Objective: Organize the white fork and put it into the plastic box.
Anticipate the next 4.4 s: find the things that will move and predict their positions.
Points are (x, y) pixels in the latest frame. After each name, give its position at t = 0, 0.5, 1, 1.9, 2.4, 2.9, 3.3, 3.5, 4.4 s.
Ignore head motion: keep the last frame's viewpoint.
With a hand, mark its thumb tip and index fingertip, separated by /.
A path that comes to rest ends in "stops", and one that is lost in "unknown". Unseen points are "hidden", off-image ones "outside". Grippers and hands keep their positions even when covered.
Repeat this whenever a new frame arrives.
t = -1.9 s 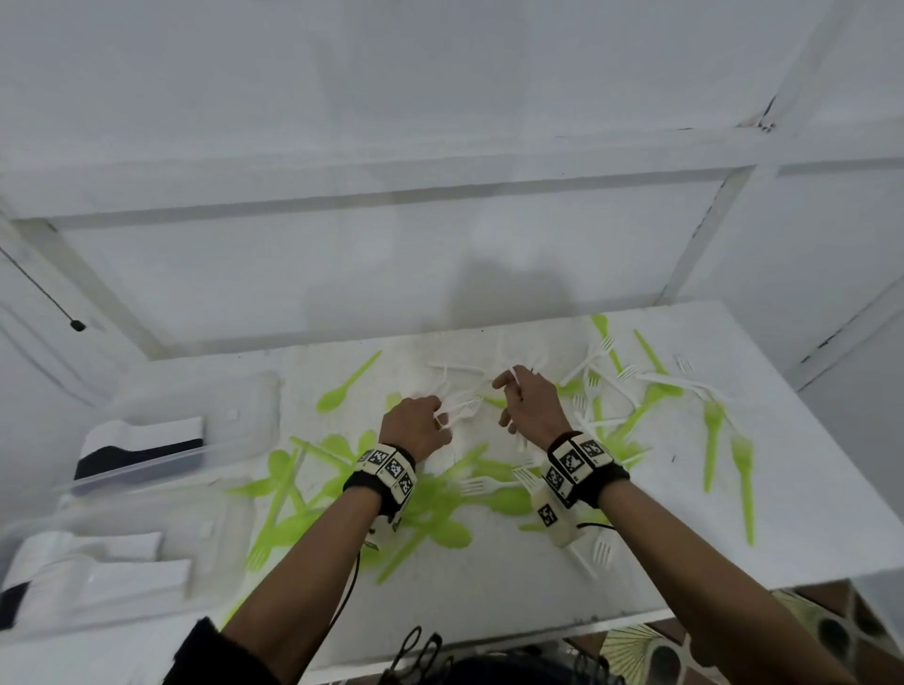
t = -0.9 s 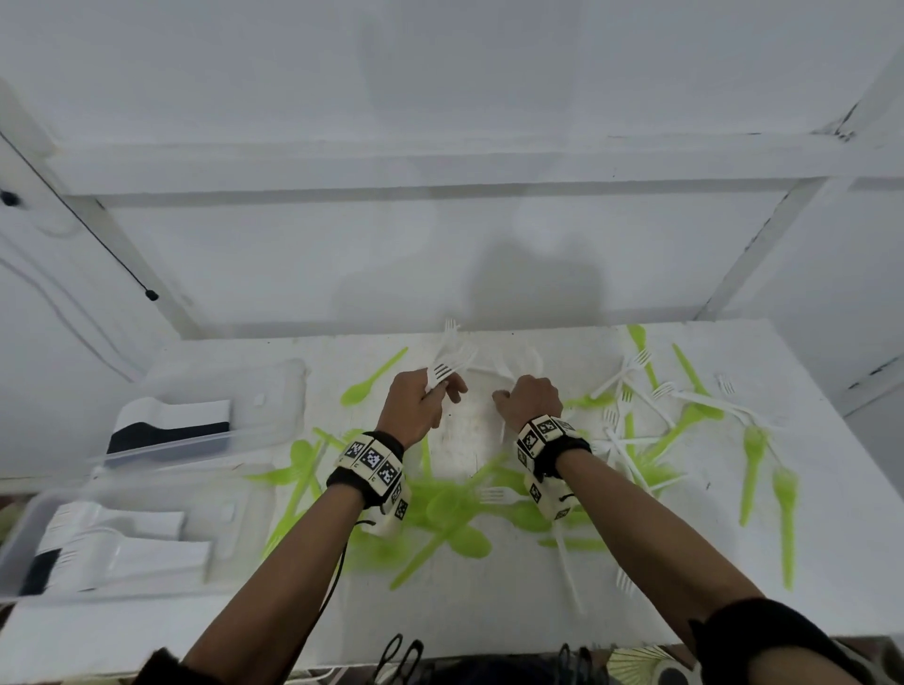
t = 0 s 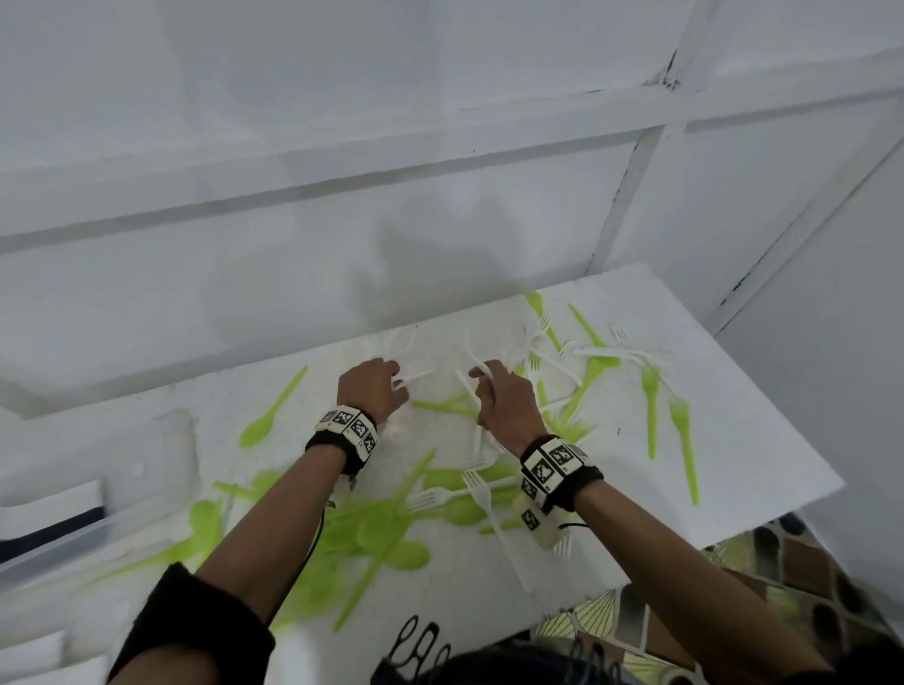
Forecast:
bunch of white plastic cutlery: (398, 367) (362, 368) (392, 427) (395, 437) (382, 436) (370, 441) (370, 435) (388, 429) (454, 413)
bunch of white plastic forks: (477, 379) (478, 427) (468, 426) (490, 425) (457, 439) (462, 423) (457, 432) (441, 450) (544, 393)
left hand: (405, 384)/(393, 381) (366, 389)/(372, 408) (400, 447)/(411, 463) (396, 463)/(411, 466) (388, 461)/(383, 420) (365, 492)/(407, 435) (378, 442)/(404, 443) (423, 442)/(425, 445) (464, 414)/(485, 420)
right hand: (486, 378)/(475, 378) (456, 491)/(489, 465) (457, 471)/(469, 464) (478, 404)/(492, 408) (441, 438)/(449, 417) (449, 431)/(458, 437) (437, 433)/(452, 441) (419, 453)/(435, 459) (525, 390)/(531, 387)

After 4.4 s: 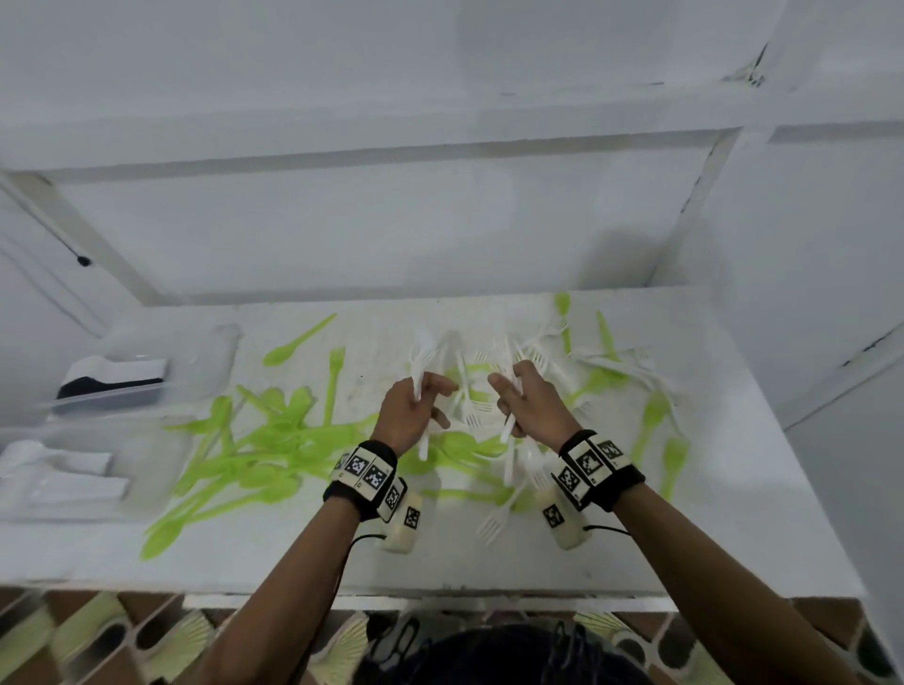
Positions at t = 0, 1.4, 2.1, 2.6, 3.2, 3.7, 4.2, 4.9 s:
bunch of white plastic cutlery: (422, 379) (372, 370) (363, 332) (454, 344) (446, 350) (400, 355) (355, 356) (385, 355)
bunch of white plastic forks: (514, 384) (447, 379) (433, 383) (514, 362) (518, 366) (466, 352) (436, 367) (475, 370)
left hand: (431, 382)/(450, 393) (395, 386)/(387, 402) (389, 340)/(392, 354) (479, 376)/(450, 380) (444, 369)/(430, 375) (401, 381)/(423, 351) (366, 365)/(383, 369) (396, 364)/(396, 334)
right hand: (491, 374)/(506, 376) (427, 414)/(451, 393) (421, 400)/(438, 410) (501, 364)/(515, 393) (511, 354)/(512, 373) (457, 355)/(479, 375) (428, 379)/(445, 382) (462, 401)/(471, 391)

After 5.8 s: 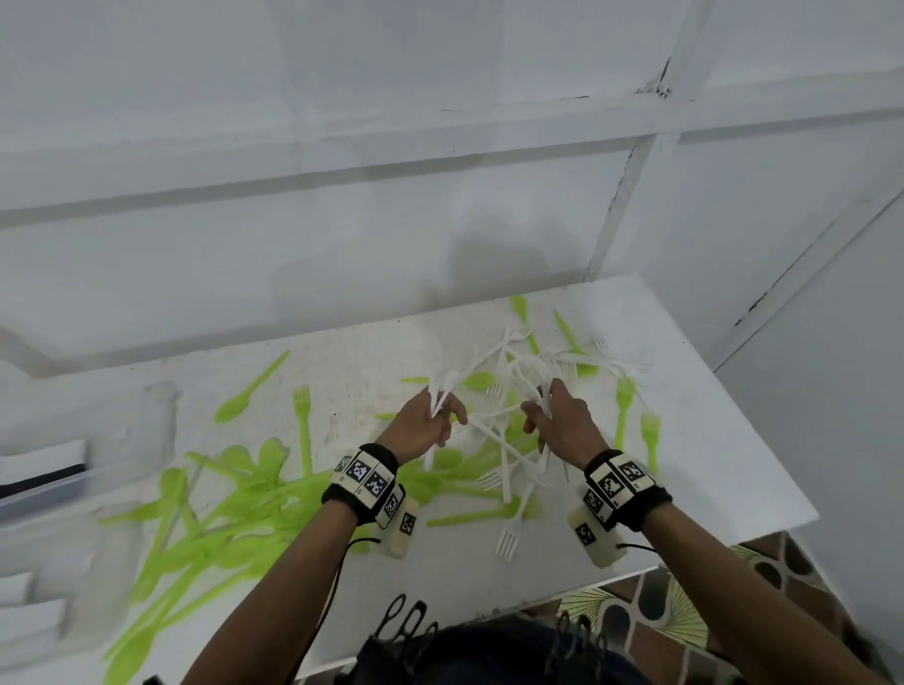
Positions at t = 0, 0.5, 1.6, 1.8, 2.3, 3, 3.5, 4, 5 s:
bunch of white plastic cutlery: (442, 400) (511, 419) (419, 407) (409, 406) (383, 408) (358, 388) (343, 400) (348, 401) (352, 399)
bunch of white plastic forks: (541, 393) (583, 389) (527, 396) (506, 398) (458, 382) (394, 378) (385, 393) (396, 396) (395, 399)
left hand: (433, 419)/(460, 424) (513, 457)/(508, 432) (415, 409)/(427, 438) (418, 408)/(431, 421) (385, 402)/(409, 430) (378, 382)/(390, 408) (364, 394)/(378, 417) (359, 399)/(372, 428) (371, 402)/(374, 418)
right hand: (526, 404)/(537, 402) (566, 392)/(581, 412) (517, 405)/(520, 404) (490, 402)/(501, 406) (441, 382)/(453, 394) (394, 394)/(406, 401) (384, 412)/(392, 424) (391, 407)/(393, 417) (388, 414)/(393, 417)

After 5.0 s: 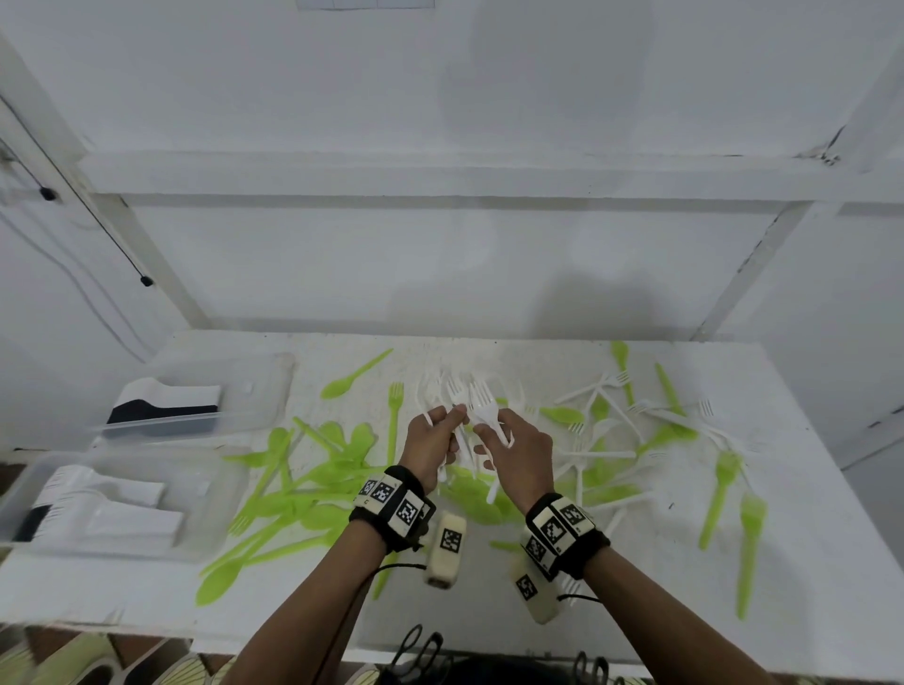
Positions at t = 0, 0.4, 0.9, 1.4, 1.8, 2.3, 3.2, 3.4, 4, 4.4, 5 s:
bunch of white plastic cutlery: (446, 404) (453, 402) (457, 406) (457, 409) (465, 413) (468, 417) (469, 416) (469, 414) (429, 403) (419, 400) (426, 408)
left hand: (463, 411)/(463, 427) (467, 414)/(477, 425) (469, 407)/(476, 429) (470, 416)/(485, 433) (475, 425)/(483, 448) (465, 448)/(487, 457) (471, 453)/(490, 443) (473, 444)/(495, 434) (442, 408)/(453, 404) (448, 399)/(449, 408) (457, 405)/(462, 407)
right hand: (479, 426)/(483, 430) (490, 419)/(499, 438) (493, 418)/(497, 436) (479, 425)/(506, 456) (493, 421)/(495, 439) (483, 431)/(488, 448) (495, 416)/(502, 425) (482, 413)/(494, 429) (480, 422)/(482, 417) (475, 431)/(488, 439) (476, 423)/(481, 435)

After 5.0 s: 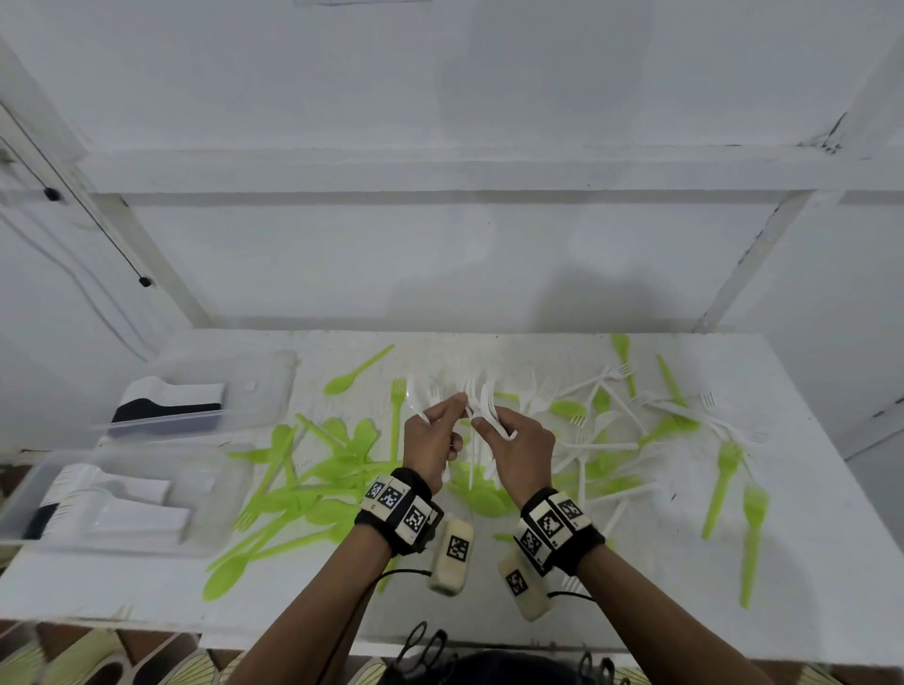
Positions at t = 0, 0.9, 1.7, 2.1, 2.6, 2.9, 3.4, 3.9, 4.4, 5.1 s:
bunch of white plastic cutlery: (428, 403) (453, 404) (442, 394) (450, 400) (460, 404) (459, 403) (437, 413) (459, 406) stops
bunch of white plastic forks: (484, 410) (496, 411) (487, 395) (485, 396) (494, 397) (488, 405) (463, 427) (484, 424) (481, 432) (475, 415)
left hand: (459, 399)/(464, 401) (482, 423)/(491, 417) (466, 407)/(479, 399) (473, 426)/(485, 413) (475, 427)/(491, 418) (485, 421)/(484, 420) (467, 416)/(469, 419) (487, 416)/(488, 432) (490, 425)/(484, 416) (470, 416)/(478, 430)
right hand: (478, 417)/(483, 429) (486, 426)/(481, 433) (480, 422)/(466, 402) (491, 417)/(490, 434) (486, 404)/(478, 428) (490, 398)/(481, 423) (505, 425)/(483, 405) (481, 401)/(486, 430) (480, 394)/(492, 427) (513, 405)/(515, 400)

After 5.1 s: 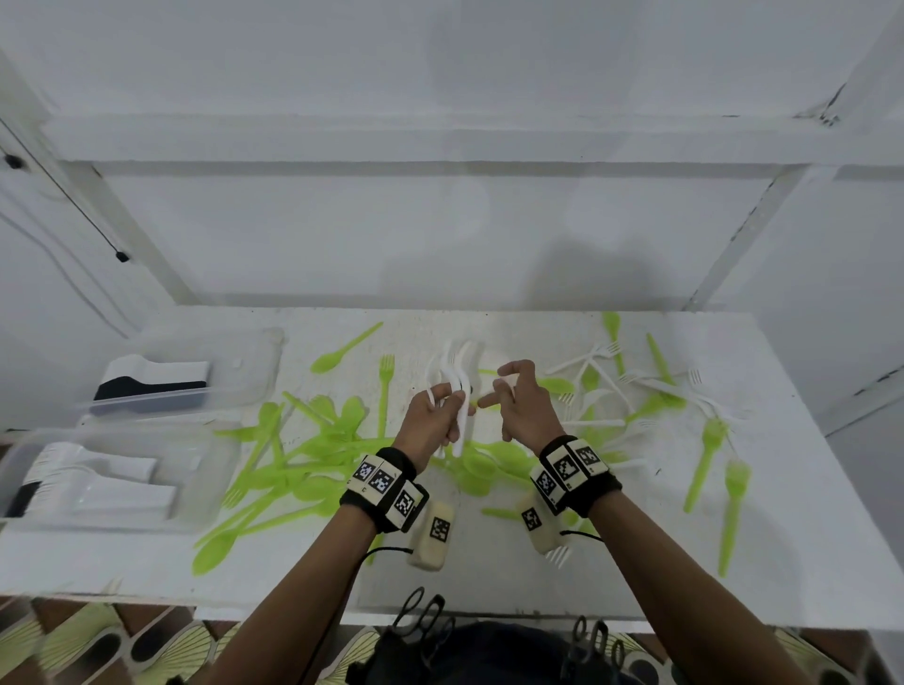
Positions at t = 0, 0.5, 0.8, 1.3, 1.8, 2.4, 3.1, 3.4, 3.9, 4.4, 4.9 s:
bunch of white plastic cutlery: (441, 381) (445, 381) (445, 382) (444, 382) (451, 386) (453, 405) (450, 405) (441, 411) (450, 405) (449, 406) (436, 400)
bunch of white plastic forks: (463, 393) (470, 398) (468, 399) (472, 403) (478, 405) (474, 412) (473, 418) (468, 415) (474, 416) (466, 413) (488, 395)
left hand: (458, 394)/(466, 407) (467, 399)/(465, 406) (466, 401)/(465, 404) (466, 394)/(460, 408) (486, 403)/(477, 417) (484, 406)/(485, 422) (492, 422)/(493, 433) (481, 401)/(490, 431) (487, 407)/(490, 436) (486, 424)/(486, 431) (446, 405)/(473, 398)
right hand: (501, 383)/(504, 377) (502, 377)/(500, 375) (493, 386)/(498, 367) (479, 385)/(477, 388) (479, 381)/(480, 390) (484, 369)/(463, 387) (477, 360)/(476, 385) (483, 359)/(480, 384) (486, 371)/(461, 391) (468, 373)/(469, 386) (508, 357)/(509, 365)

